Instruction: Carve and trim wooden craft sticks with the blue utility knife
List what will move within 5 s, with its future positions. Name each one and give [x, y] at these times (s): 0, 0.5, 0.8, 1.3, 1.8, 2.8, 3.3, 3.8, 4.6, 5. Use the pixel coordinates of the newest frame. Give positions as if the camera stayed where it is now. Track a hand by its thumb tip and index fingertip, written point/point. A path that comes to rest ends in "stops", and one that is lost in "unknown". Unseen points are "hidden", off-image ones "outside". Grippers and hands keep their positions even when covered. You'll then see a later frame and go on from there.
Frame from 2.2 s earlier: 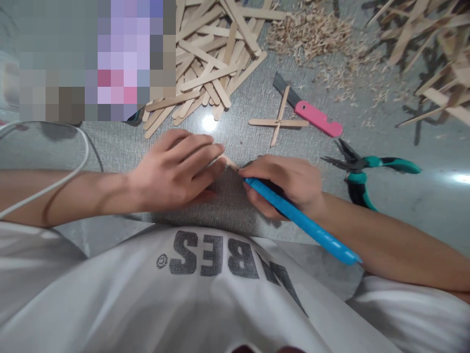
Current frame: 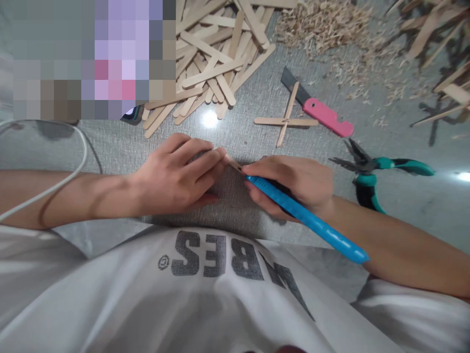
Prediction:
blue utility knife: [295, 211] [290, 216] [292, 216] [295, 217] [301, 218] [305, 221] [298, 222] [292, 224] [298, 224] [297, 224]
wooden craft stick: [231, 162] [232, 163] [233, 162] [232, 163] [232, 163] [233, 163] [226, 170] [227, 171] [228, 171] [232, 171]
left hand: [222, 194]/[224, 162] [219, 189]/[221, 162] [216, 190]/[214, 167] [217, 190]/[209, 170] [217, 193]/[210, 171] [211, 191]/[218, 169] [217, 189]/[232, 155] [213, 186]/[240, 158] [212, 188]/[240, 159] [212, 167]/[216, 167]

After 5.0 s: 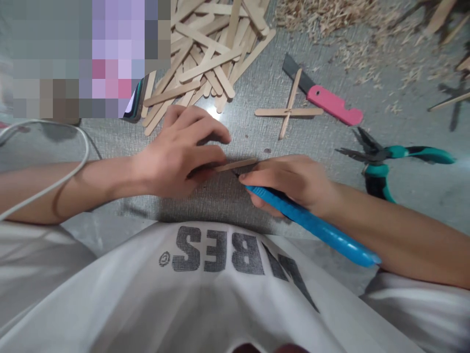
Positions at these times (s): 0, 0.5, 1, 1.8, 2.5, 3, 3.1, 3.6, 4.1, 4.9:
blue utility knife: [300, 218] [310, 206] [306, 212] [310, 205] [309, 206] [310, 205] [311, 205] [318, 205] [318, 206] [327, 198]
left hand: [213, 163]/[218, 163] [213, 160]/[211, 168] [213, 159]/[214, 168] [214, 165]/[217, 170] [216, 173]/[203, 171] [218, 173]/[207, 170] [219, 172]/[207, 169] [220, 172]/[204, 170] [220, 169]/[206, 169] [217, 170]/[202, 171]
right hand: [250, 191]/[239, 195] [250, 189]/[240, 182] [253, 194]/[238, 193] [250, 192]/[236, 182] [257, 187]/[242, 188] [254, 187]/[242, 186] stops

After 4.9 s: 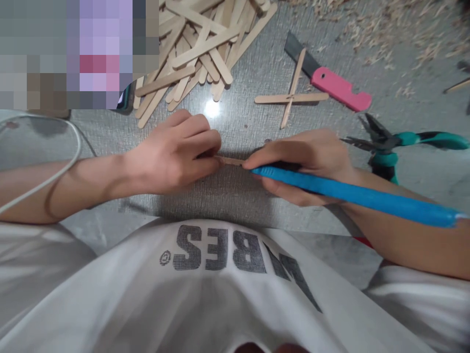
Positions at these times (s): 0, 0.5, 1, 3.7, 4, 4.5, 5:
blue utility knife: [332, 189] [332, 190] [315, 206] hidden [332, 191] [325, 194] [320, 196]
left hand: [216, 163]/[200, 165] [216, 163]/[201, 165] [213, 161]/[205, 164] [227, 186]/[241, 141] [232, 201]/[239, 143] [241, 164]/[233, 139] [231, 185]/[237, 141]
right hand: [256, 178]/[243, 176] [252, 180]/[244, 175] [249, 176]/[267, 196] unknown

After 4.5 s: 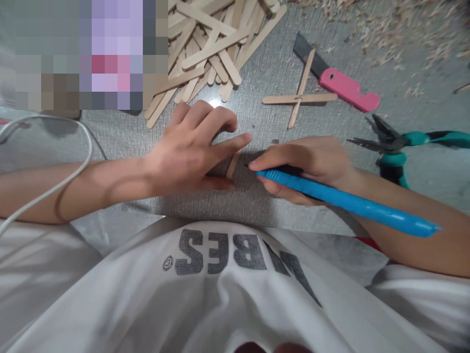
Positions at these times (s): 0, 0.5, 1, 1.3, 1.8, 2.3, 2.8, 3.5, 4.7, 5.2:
blue utility knife: [334, 194] [328, 196] [374, 172] [427, 124] [301, 122] [293, 129] [286, 135] [284, 132] [290, 148] [291, 149]
wooden craft stick: [234, 162] [237, 158] [225, 144] [262, 102] [257, 94] [265, 101] [257, 108] [257, 100] [275, 118] [278, 118]
left hand: [248, 164]/[239, 138] [236, 184]/[243, 141] [223, 164]/[234, 117] [272, 125]/[264, 128] [294, 92]/[252, 126] [311, 102]/[256, 130] [269, 135]/[264, 121] [273, 126]/[258, 120] [271, 135]/[244, 154] [290, 137]/[239, 153]

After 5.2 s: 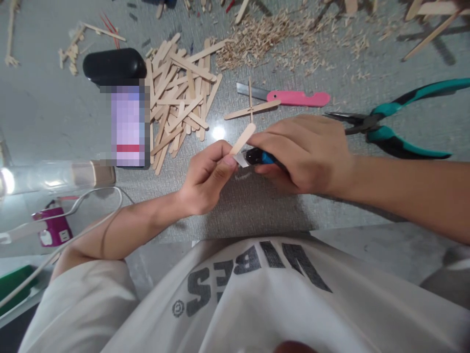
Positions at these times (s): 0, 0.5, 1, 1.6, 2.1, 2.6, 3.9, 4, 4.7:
blue utility knife: [269, 159] [268, 163] [268, 159] [267, 163] [265, 160] [269, 152] [271, 161] [270, 159] [265, 150]
wooden craft stick: [237, 146] [234, 150] [234, 150] [234, 154] [232, 152] [229, 144] [234, 153] [232, 150] [223, 138]
left hand: [241, 160]/[225, 175] [243, 160]/[225, 181] [248, 165]/[229, 187] [250, 172]/[228, 191] [245, 168]/[232, 183] [226, 165]/[233, 183] [240, 186]/[234, 189] [240, 182]/[232, 184] [220, 155]/[228, 175]
right hand: [253, 174]/[241, 142] [251, 179]/[231, 139] [255, 164]/[238, 143] [255, 170]/[239, 147] [255, 171]/[240, 142] [262, 171]/[246, 132] [262, 173]/[241, 145] [260, 168]/[239, 140] [255, 168]/[241, 127]

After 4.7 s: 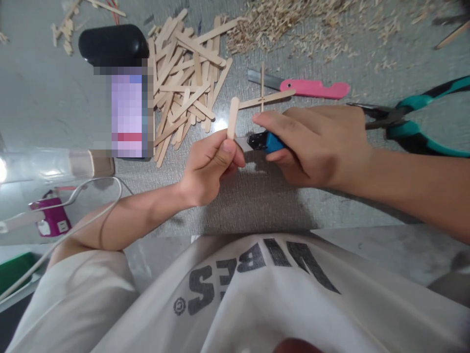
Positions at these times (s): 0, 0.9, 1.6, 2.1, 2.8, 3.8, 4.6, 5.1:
blue utility knife: [275, 143] [277, 145] [278, 145] [278, 145] [275, 148] [284, 137] [278, 148] [273, 151]
wooden craft stick: [231, 128] [234, 130] [236, 130] [236, 130] [236, 133] [240, 124] [238, 137] [233, 142]
left hand: [230, 146]/[234, 170] [235, 151]/[236, 173] [230, 155]/[240, 175] [233, 151]/[236, 172] [236, 160]/[241, 180] [239, 132]/[234, 142] [240, 141]/[227, 155] [238, 152]/[226, 160]
right hand: [263, 163]/[250, 118] [265, 163]/[252, 119] [269, 163]/[254, 120] [265, 164]/[253, 120] [261, 166]/[250, 121] [272, 156]/[252, 116] [275, 162]/[255, 132] [265, 168]/[245, 133]

